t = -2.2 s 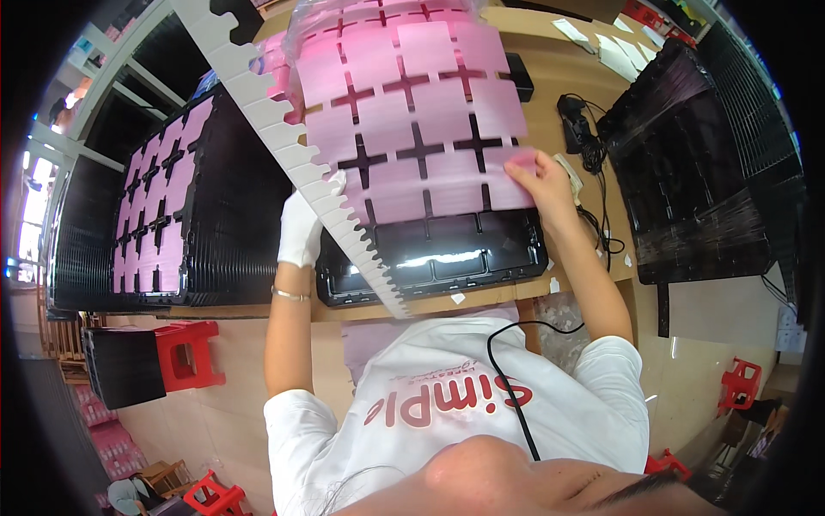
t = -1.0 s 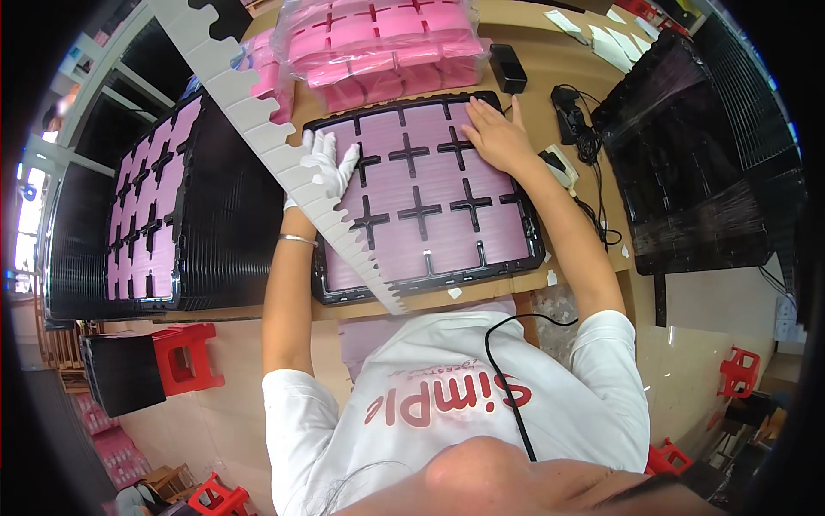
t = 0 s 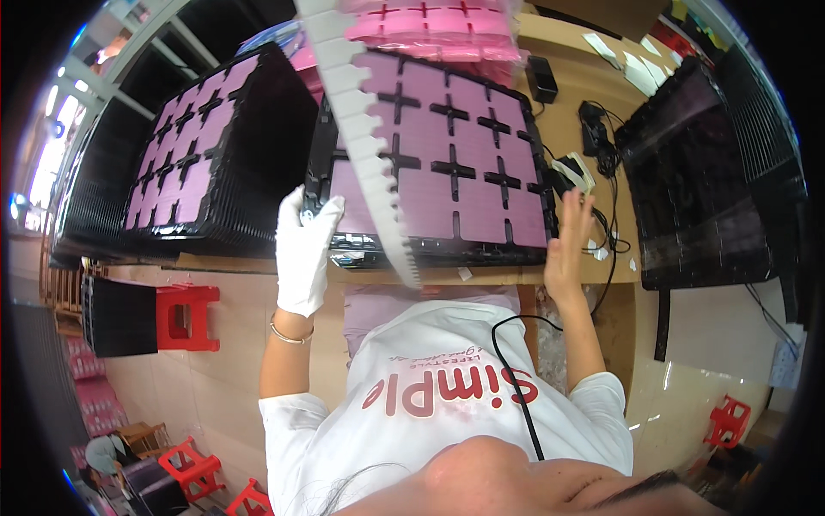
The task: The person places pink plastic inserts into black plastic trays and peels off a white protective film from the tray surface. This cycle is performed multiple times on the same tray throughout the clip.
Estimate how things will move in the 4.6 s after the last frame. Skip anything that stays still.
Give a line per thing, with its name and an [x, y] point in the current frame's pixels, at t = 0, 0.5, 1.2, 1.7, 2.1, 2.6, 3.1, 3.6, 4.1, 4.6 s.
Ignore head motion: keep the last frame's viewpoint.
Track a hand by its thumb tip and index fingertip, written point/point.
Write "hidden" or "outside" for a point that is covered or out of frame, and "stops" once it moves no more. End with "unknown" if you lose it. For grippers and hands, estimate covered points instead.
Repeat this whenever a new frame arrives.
pink slotted insert sheet: [432, 155] [180, 129] [186, 144] stops
black plastic tray: [432, 161] [183, 137] [191, 149] stops
long white notched sticker strip: [367, 155] [367, 155] [367, 155] [407, 101] [308, 176] [317, 167] [297, 153] [334, 135] [290, 157] [296, 174]
left hand: [338, 202]/[319, 190] [98, 202]/[98, 198] [218, 193]/[207, 161] [410, 240]/[408, 238] [374, 223]/[380, 222] [384, 236]/[382, 230] [333, 212]/[336, 214] [360, 219]/[359, 225] [344, 213]/[345, 222] [336, 233]/[337, 239]
right hand: [554, 237]/[570, 192] [552, 236]/[564, 192] [516, 234]/[526, 183] [441, 216]/[428, 197] [408, 260]/[408, 254] [400, 263]/[401, 243] [384, 204]/[385, 198] [387, 117]/[388, 114] [393, 139]/[385, 139] [364, 260]/[362, 254]

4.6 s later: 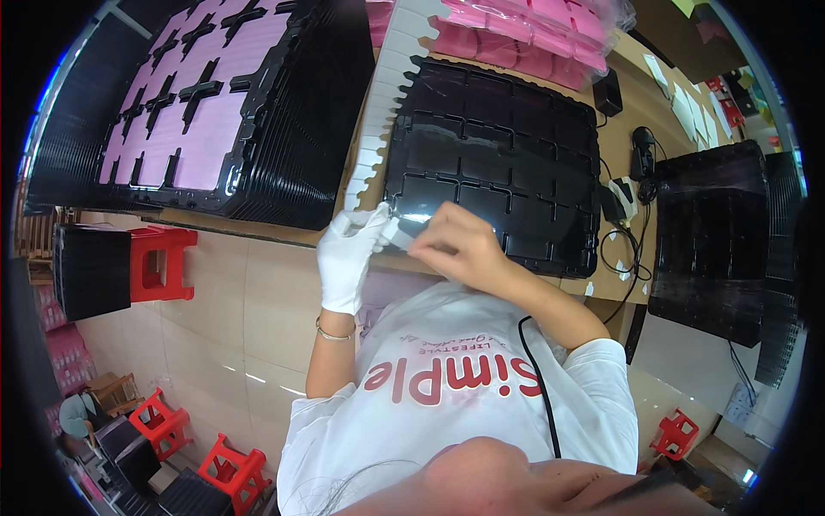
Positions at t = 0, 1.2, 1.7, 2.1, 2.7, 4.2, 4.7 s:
long white notched sticker strip: [370, 142] [338, 149] [390, 122] [389, 96] [387, 105] [411, 102] [415, 99]
left hand: [381, 210]/[379, 216] [397, 220]/[394, 221] [429, 193]/[423, 188] [433, 196]/[425, 193] [449, 203]/[442, 197] [478, 216]/[472, 217] [478, 215]/[474, 214]
right hand: [419, 251]/[418, 244] [443, 228]/[440, 220] [486, 209]/[487, 207] [567, 117]/[572, 119] [562, 169]/[554, 167] [586, 276]/[588, 277] [565, 246]/[573, 246]

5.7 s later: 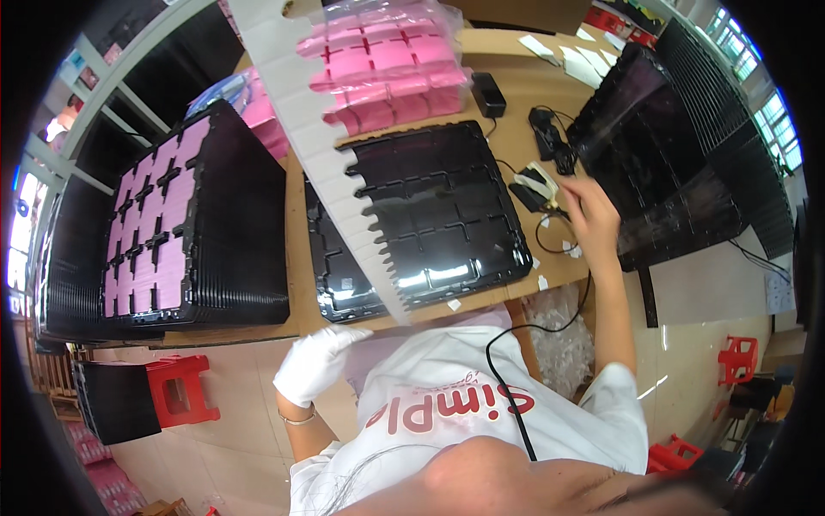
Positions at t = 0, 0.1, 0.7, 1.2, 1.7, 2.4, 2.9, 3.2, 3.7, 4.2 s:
pink slotted insert sheet: [387, 62] [387, 62] [363, 56] [365, 58] [361, 50] [378, 76] [393, 114] [404, 190] [409, 210] [410, 213]
left hand: [349, 342]/[363, 327] [321, 288]/[333, 275] [369, 117]/[368, 105] [372, 118]/[368, 106] [375, 104]/[359, 95] [288, 108]/[327, 94] [308, 170]/[311, 171] [341, 247]/[330, 249] [351, 270]/[312, 251] [344, 185]/[332, 163]
right hand: [570, 192]/[570, 183] [479, 96]/[474, 86] [390, 71]/[394, 68] [389, 72]/[392, 66] [382, 27]/[387, 26] [434, 86]/[422, 86] [491, 134]/[496, 118] [497, 218]/[505, 196] [500, 240]/[506, 218] [447, 162]/[450, 141]

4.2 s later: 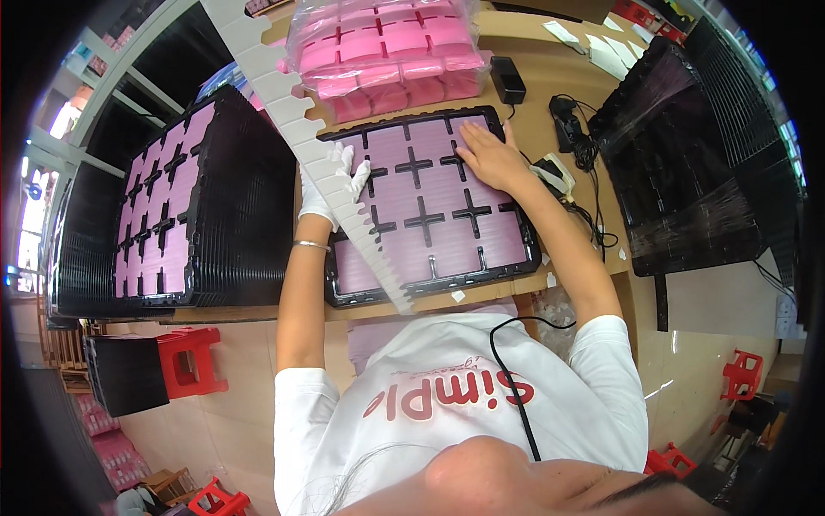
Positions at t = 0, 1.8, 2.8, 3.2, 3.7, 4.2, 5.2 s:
pink slotted insert sheet: [421, 197] [153, 209] stops
long white notched sticker strip: [320, 168] [320, 168] [307, 214] [301, 212] [286, 202] [292, 205] [295, 226]
left hand: [355, 166]/[344, 143] [108, 254]/[94, 254] [359, 253]/[362, 248] [373, 261]/[369, 256] [347, 252]/[347, 249] [346, 254]/[347, 254] [327, 284]/[328, 291]
right hand: [462, 148]/[467, 125] [540, 232]/[543, 194] [406, 287]/[401, 271] [393, 289]/[398, 282] [340, 161]/[344, 158] [346, 173]/[349, 170] [360, 274]/[363, 269]

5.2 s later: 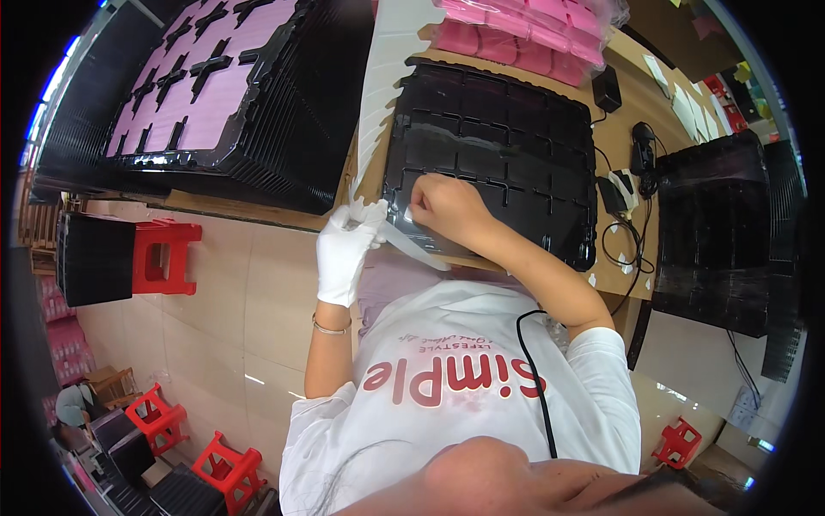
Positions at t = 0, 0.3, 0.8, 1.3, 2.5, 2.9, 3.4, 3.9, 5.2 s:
long white notched sticker strip: [370, 129] [380, 132] [397, 136] [394, 139] [389, 75] [374, 73] [402, 54] [484, 94] [551, 117]
left hand: [383, 206]/[377, 214] [382, 204]/[376, 211] [401, 212]/[393, 216] [402, 212]/[394, 222] [454, 212]/[447, 204] [453, 201]/[450, 197] [448, 182]/[442, 181] [492, 197]/[484, 197] [509, 203]/[498, 208]
right hand: [415, 207]/[420, 203] [420, 217]/[423, 212] [420, 222]/[427, 209] [419, 225]/[427, 216] [567, 128]/[571, 129] [565, 115]/[570, 117] [569, 118]/[571, 120] [537, 195]/[526, 194] [574, 275]/[579, 274]

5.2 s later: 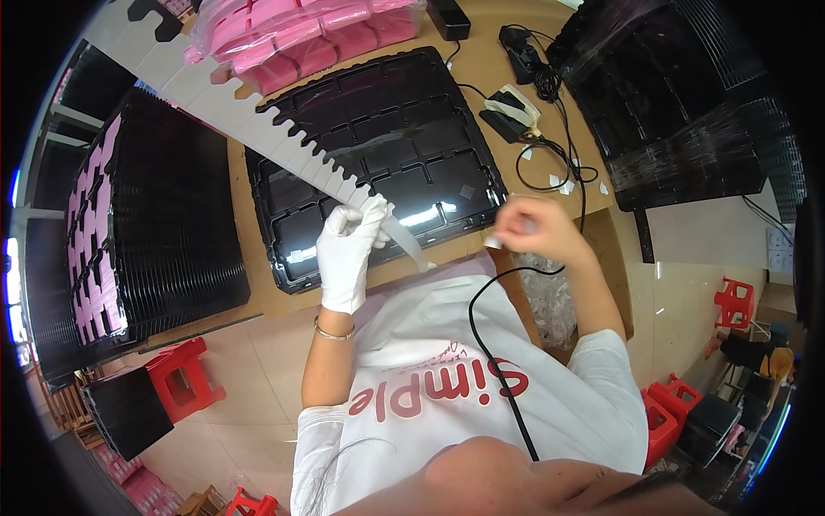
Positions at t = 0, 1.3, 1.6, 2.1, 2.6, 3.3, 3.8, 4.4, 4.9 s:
black plastic tray: [374, 157] [374, 157] [374, 157] [374, 157] [374, 157] [374, 157] [374, 157] [366, 161] [309, 148]
pink slotted insert sheet: hidden [291, 1] outside [292, 6] [327, 67] [361, 154] [365, 155] [361, 154] [298, 145]
long white notched sticker strip: [277, 144] [229, 143] stops
left hand: [379, 207]/[374, 217] [356, 339]/[347, 332] [229, 233]/[234, 221] [239, 62]/[306, 41] [255, 158]/[267, 165] [298, 233]/[266, 224] [295, 128]/[278, 109] [296, 265]/[273, 245] [203, 227]/[178, 212]
right hand: [501, 234]/[506, 230] [332, 6]/outside outside outside [441, 91]/[442, 81] [465, 184]/[477, 148] [408, 94]/[409, 70] [488, 215]/[478, 179] [524, 185]/[524, 131]

